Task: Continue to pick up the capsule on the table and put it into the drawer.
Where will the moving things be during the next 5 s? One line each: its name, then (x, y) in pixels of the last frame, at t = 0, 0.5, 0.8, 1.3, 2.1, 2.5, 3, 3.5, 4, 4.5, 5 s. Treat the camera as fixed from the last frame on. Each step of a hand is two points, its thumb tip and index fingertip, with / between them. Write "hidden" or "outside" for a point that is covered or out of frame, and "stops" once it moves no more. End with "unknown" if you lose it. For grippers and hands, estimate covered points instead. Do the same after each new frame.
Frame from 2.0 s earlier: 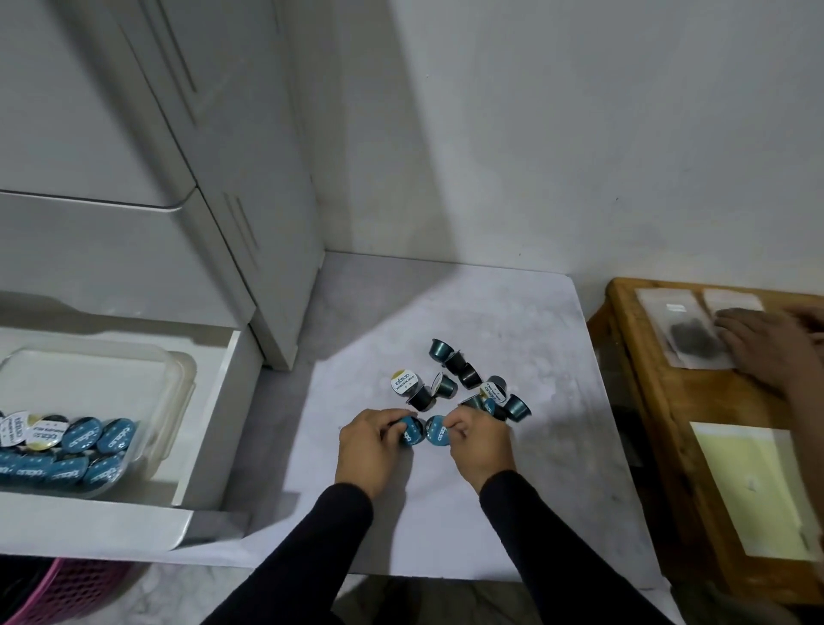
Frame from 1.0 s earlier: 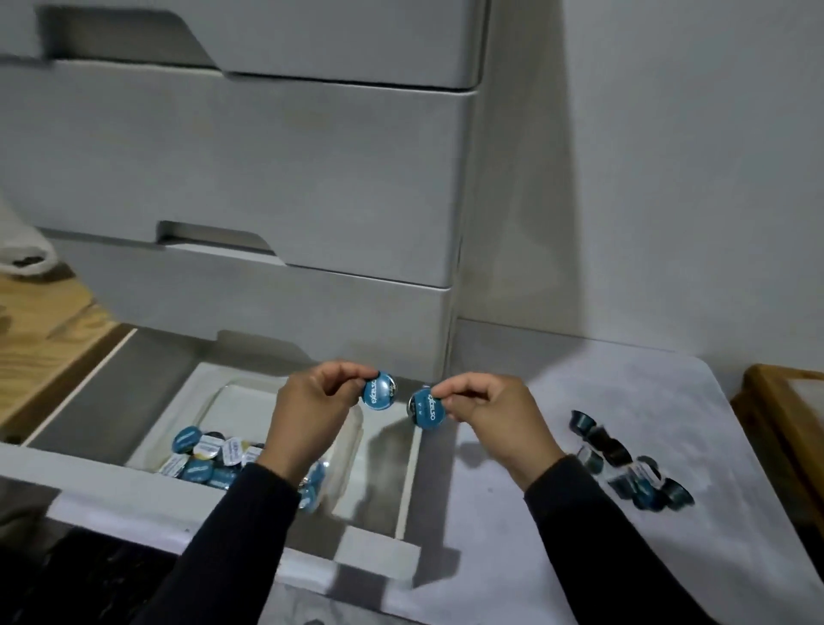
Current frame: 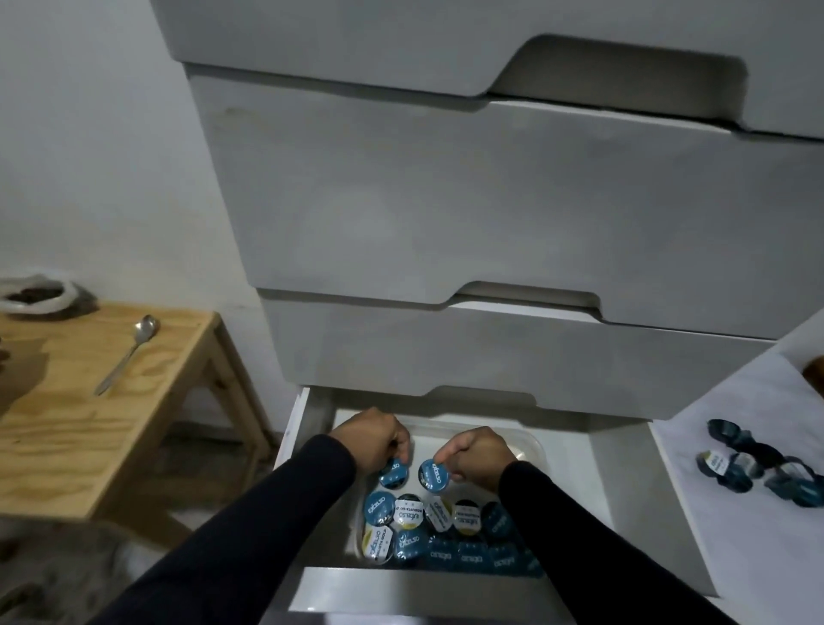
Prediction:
teal-lidded coffee capsule: (434, 475) (414, 478) (411, 477) (407, 478) (407, 478) (407, 478) (407, 478) (407, 478) (407, 478) (407, 478) hidden
white-lidded coffee capsule: (715, 463) (715, 463) (715, 463) (715, 463) (715, 463) (715, 463) (718, 460) (729, 478) (784, 473) (692, 457) (471, 460)
teal-lidded coffee capsule: (735, 479) (735, 479) (735, 479) (735, 479) (735, 479) (735, 479) (737, 479) (748, 498) (780, 475) (729, 463) (502, 472)
left hand: (385, 446)/(402, 461) (390, 442)/(397, 456) (386, 450)/(400, 450) (396, 467)/(395, 446) (712, 496)/(686, 455) (784, 505)/(761, 481) (724, 463)/(728, 449) (726, 479)/(735, 467) (767, 465)/(787, 460) (671, 441)/(698, 441) (460, 438)/(475, 446)
right hand: (450, 466)/(435, 466) (425, 474)/(423, 467) (426, 467)/(417, 462) (425, 466)/(430, 449) (722, 487)/(719, 486) (806, 504)/(781, 488) (734, 477)/(726, 472) (767, 499)/(763, 503) (808, 477)/(793, 465) (749, 453)/(747, 451) (508, 453)/(504, 460)

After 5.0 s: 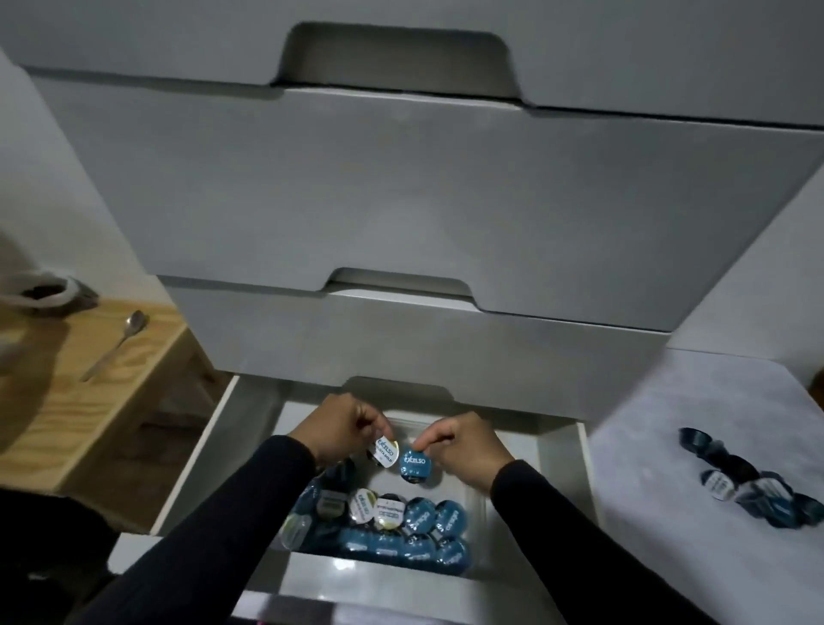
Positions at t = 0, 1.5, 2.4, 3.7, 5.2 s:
white-lidded coffee capsule: (385, 451) hidden (350, 468) stops
teal-lidded coffee capsule: (415, 465) (385, 476) stops
white-lidded coffee capsule: (717, 485) (717, 485) hidden (722, 499) (423, 465)
teal-lidded coffee capsule: (751, 499) (751, 499) hidden (739, 503) (455, 472)
left hand: (377, 429)/(392, 438) (354, 438)/(356, 408) (727, 507)/(703, 460) (725, 491)/(747, 490) (418, 440)/(429, 448)
right hand: (422, 446)/(409, 451) (391, 465)/(399, 463) (739, 510)/(735, 482) (768, 511)/(752, 504) (464, 452)/(450, 463)

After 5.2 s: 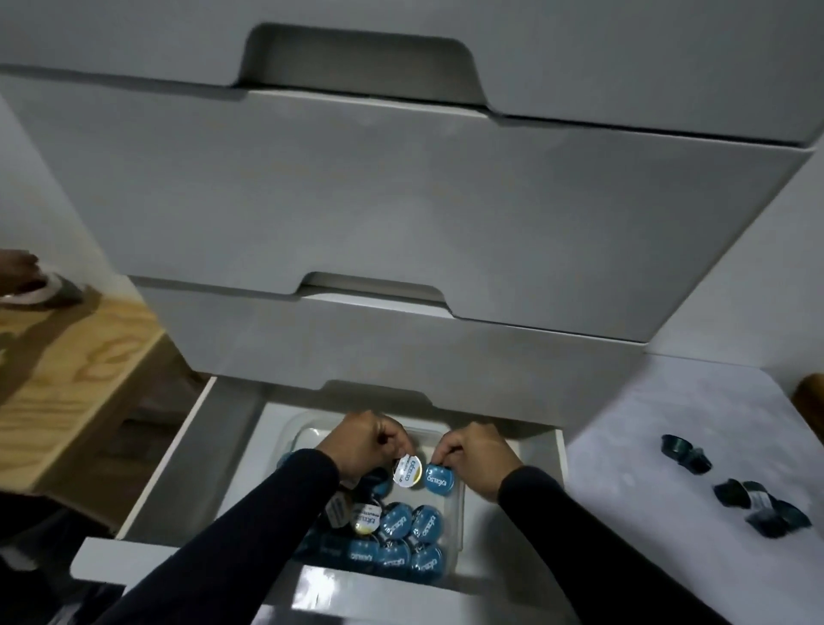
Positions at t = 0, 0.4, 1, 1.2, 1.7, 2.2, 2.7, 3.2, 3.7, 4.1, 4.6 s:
white-lidded coffee capsule: (407, 470) (402, 486) stops
teal-lidded coffee capsule: (439, 478) (429, 487) (422, 491) stops
teal-lidded coffee capsule: (769, 523) (769, 523) (769, 523) (769, 523) (769, 523) (769, 523) (786, 525) (786, 528) (797, 528) (725, 475) (402, 445)
teal-lidded coffee capsule: (792, 517) (792, 517) (792, 517) (792, 517) (792, 517) (792, 517) (792, 516) (807, 531) (816, 528) (767, 477) (460, 466)
left hand: (403, 445)/(413, 453) (398, 460)/(408, 466) (399, 454)/(404, 437) (413, 453)/(408, 417) (536, 482)/(518, 434) (793, 533)/(776, 500) (810, 532)/(802, 508) (788, 533)/(799, 526) (775, 524)/(800, 516) (706, 482)/(722, 463) (389, 453)/(390, 435)
right hand: (448, 458)/(434, 469) (447, 465)/(424, 477) (425, 464)/(424, 445) (440, 479)/(444, 459) (569, 474)/(571, 446) (811, 526)/(802, 501) (795, 528)/(777, 504) (809, 527)/(794, 530) outside/(816, 518) (779, 474)/(783, 465) (478, 458)/(466, 453)

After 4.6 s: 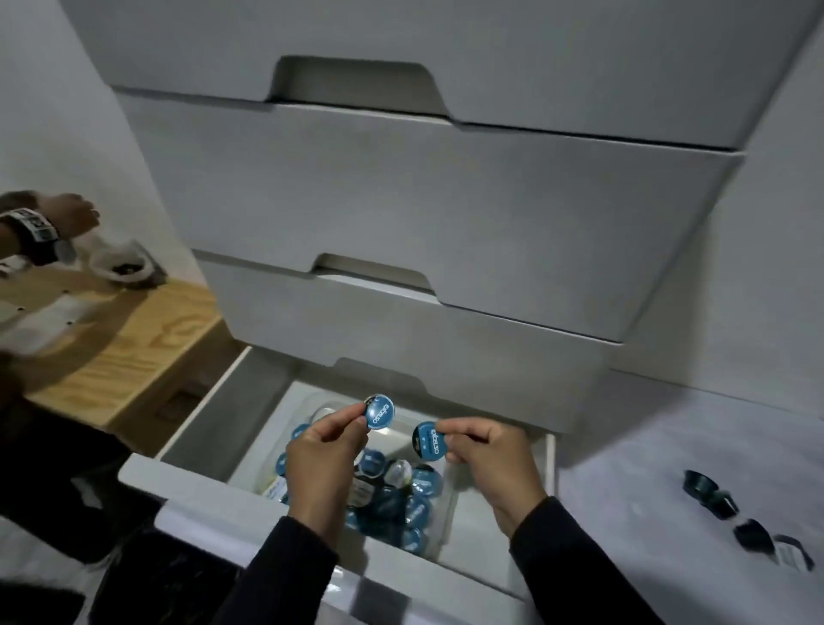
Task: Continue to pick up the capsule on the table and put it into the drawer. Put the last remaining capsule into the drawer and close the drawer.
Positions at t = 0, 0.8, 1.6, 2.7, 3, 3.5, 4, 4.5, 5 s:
teal-lidded coffee capsule: (379, 412) (332, 411) (310, 408) stops
teal-lidded coffee capsule: (430, 441) (360, 426) (347, 418) (328, 416) stops
white-lidded coffee capsule: (699, 486) (699, 486) (699, 486) (699, 486) (699, 486) (699, 486) (689, 481) (679, 479) (672, 483)
teal-lidded coffee capsule: (721, 504) (721, 504) (721, 504) (721, 504) (721, 504) (721, 504) (710, 498) (701, 488) (706, 500)
left hand: (368, 419)/(369, 403) (314, 413)/(319, 404) (282, 388)/(291, 387) (374, 419)/(367, 377) (509, 491)/(495, 448) (704, 539)/(678, 491) (708, 482)/(707, 457) (680, 465)/(695, 466) (671, 478)/(682, 470)
right hand: (448, 437)/(435, 428) (372, 427)/(362, 416) (353, 415)/(349, 409) (397, 437)/(409, 422) (524, 471)/(532, 449) (750, 573)/(757, 541) (718, 498)/(715, 483) (712, 496)/(712, 488) (731, 500)/(720, 498)

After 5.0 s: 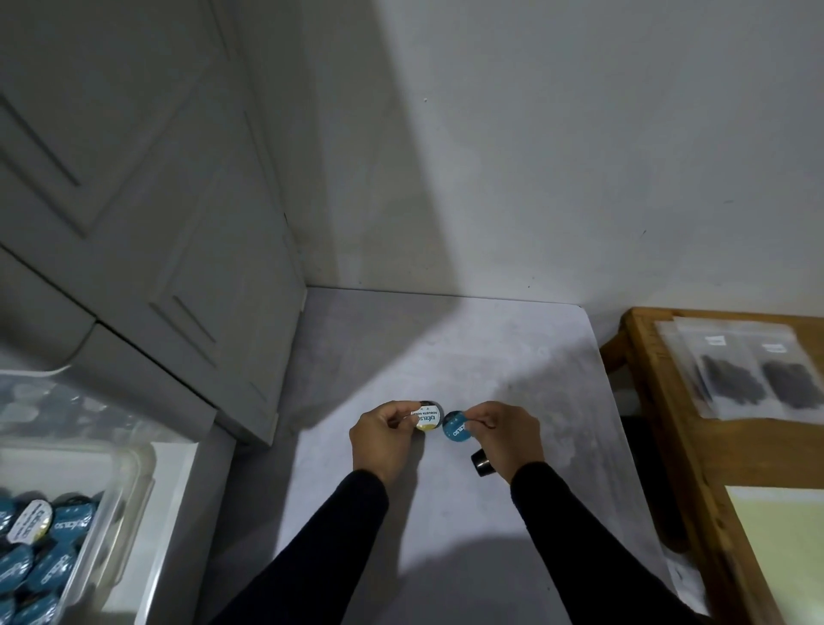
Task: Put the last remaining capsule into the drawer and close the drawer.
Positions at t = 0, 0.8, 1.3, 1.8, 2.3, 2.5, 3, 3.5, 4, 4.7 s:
white-lidded coffee capsule: (426, 416) (347, 438) (46, 516) outside outside outside outside stops
teal-lidded coffee capsule: (456, 425) (403, 422) (118, 507) outside (9, 484) (13, 483) (1, 484) stops
left hand: (416, 418)/(424, 408) (323, 456)/(332, 437) outside outside outside outside outside outside (178, 579)/(178, 496) (502, 486)/(499, 467)
right hand: (472, 425)/(464, 424) (424, 435)/(415, 428) (117, 523)/(92, 517) outside outside outside outside outside (220, 553)/(262, 493) (517, 473)/(507, 447)

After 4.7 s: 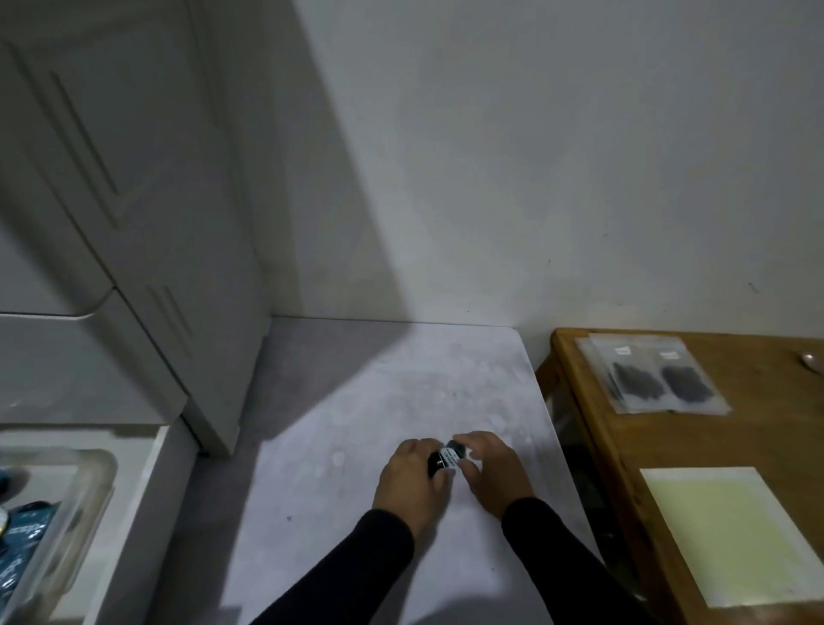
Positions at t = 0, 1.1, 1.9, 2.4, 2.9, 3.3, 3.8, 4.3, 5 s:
teal-lidded coffee capsule: (436, 461) (412, 480) (15, 468) outside (2, 486) stops
white-lidded coffee capsule: (452, 454) (437, 469) (64, 480) (22, 473) (44, 479) stops
left hand: (450, 469)/(449, 457) (399, 484)/(412, 469) outside outside outside outside outside outside outside
right hand: (465, 464)/(457, 443) (453, 478)/(441, 470) (92, 480)/(67, 471) (50, 474)/(10, 475) (58, 472)/(46, 468) (60, 466)/(39, 472) outside/(26, 471) outside outside

